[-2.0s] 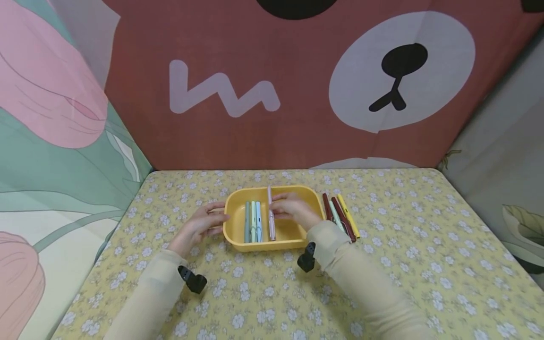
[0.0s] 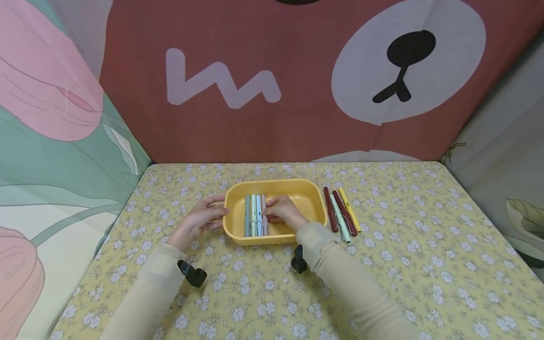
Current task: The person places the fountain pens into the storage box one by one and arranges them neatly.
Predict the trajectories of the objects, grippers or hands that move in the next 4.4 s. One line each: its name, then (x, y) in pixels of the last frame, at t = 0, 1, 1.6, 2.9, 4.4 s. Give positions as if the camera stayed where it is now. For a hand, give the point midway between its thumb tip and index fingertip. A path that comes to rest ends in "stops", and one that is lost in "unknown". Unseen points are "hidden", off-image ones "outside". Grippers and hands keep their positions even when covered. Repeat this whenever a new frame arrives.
right hand: (265, 210) (281, 191) (321, 175) (353, 195) (349, 201)

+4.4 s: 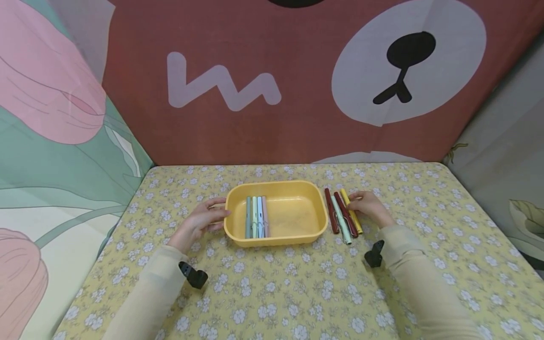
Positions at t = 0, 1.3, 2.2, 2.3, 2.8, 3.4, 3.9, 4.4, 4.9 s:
yellow fountain pen: (351, 211) (350, 188) (317, 188) (314, 188) (294, 195) (276, 208) (272, 211) stops
right hand: (350, 202) (353, 178) (320, 178) (316, 179) (297, 185) (279, 198) (275, 204) (273, 207) (273, 209)

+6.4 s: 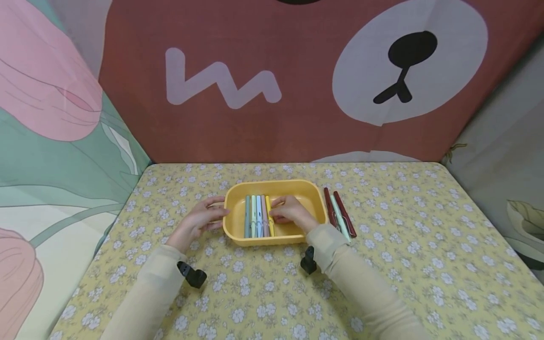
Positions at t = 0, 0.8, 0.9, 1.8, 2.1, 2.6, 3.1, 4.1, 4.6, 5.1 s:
dark red fountain pen: (345, 214) (345, 214) (345, 214) (345, 214) (345, 214) (346, 214) (353, 203) (315, 187) (296, 196) (283, 206)
right hand: (272, 210) (305, 181) (312, 180) (343, 194) (344, 200) (345, 204) (354, 191) (319, 175) (298, 184) (286, 194)

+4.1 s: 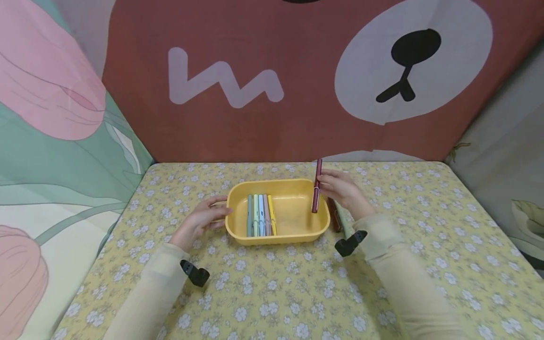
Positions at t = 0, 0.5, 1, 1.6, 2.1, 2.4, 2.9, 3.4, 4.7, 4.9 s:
dark red fountain pen: (317, 186) (298, 195) (285, 205) (280, 210) (279, 212) stops
right hand: (322, 174) (301, 183) (288, 193) (282, 200) (279, 206) (279, 207) (280, 208) (280, 209) (289, 190) (295, 186)

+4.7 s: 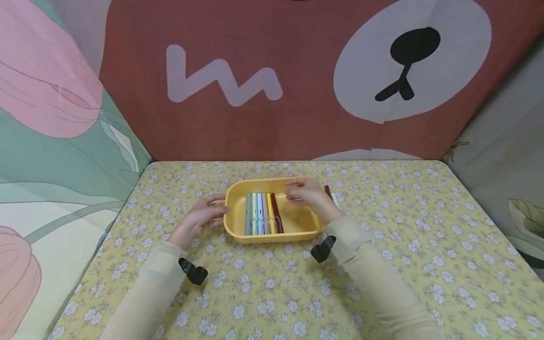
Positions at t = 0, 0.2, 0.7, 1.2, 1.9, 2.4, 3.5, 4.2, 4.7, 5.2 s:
mint green fountain pen: (336, 201) (336, 201) (336, 201) (336, 201) (336, 201) (336, 201) (336, 201) (339, 216) (341, 215) (344, 205)
right hand: (287, 188) (293, 185) (312, 180) (328, 183) (339, 194) (340, 198) (339, 206) (338, 208) (340, 206) (344, 196)

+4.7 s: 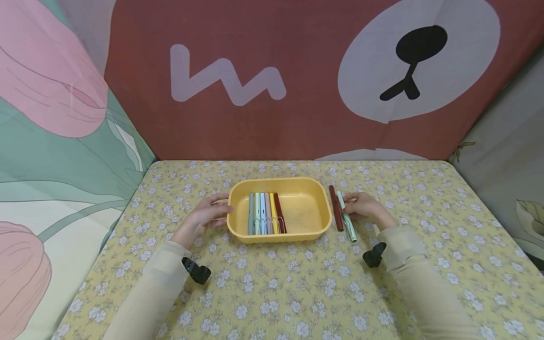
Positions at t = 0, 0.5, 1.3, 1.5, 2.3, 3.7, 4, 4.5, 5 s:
mint green fountain pen: (347, 216) (349, 207) (342, 189) (337, 186) (312, 188) (290, 206) (288, 207) stops
right hand: (344, 207) (348, 196) (345, 178) (341, 175) (315, 178) (292, 196) (291, 198) (288, 200) (287, 203)

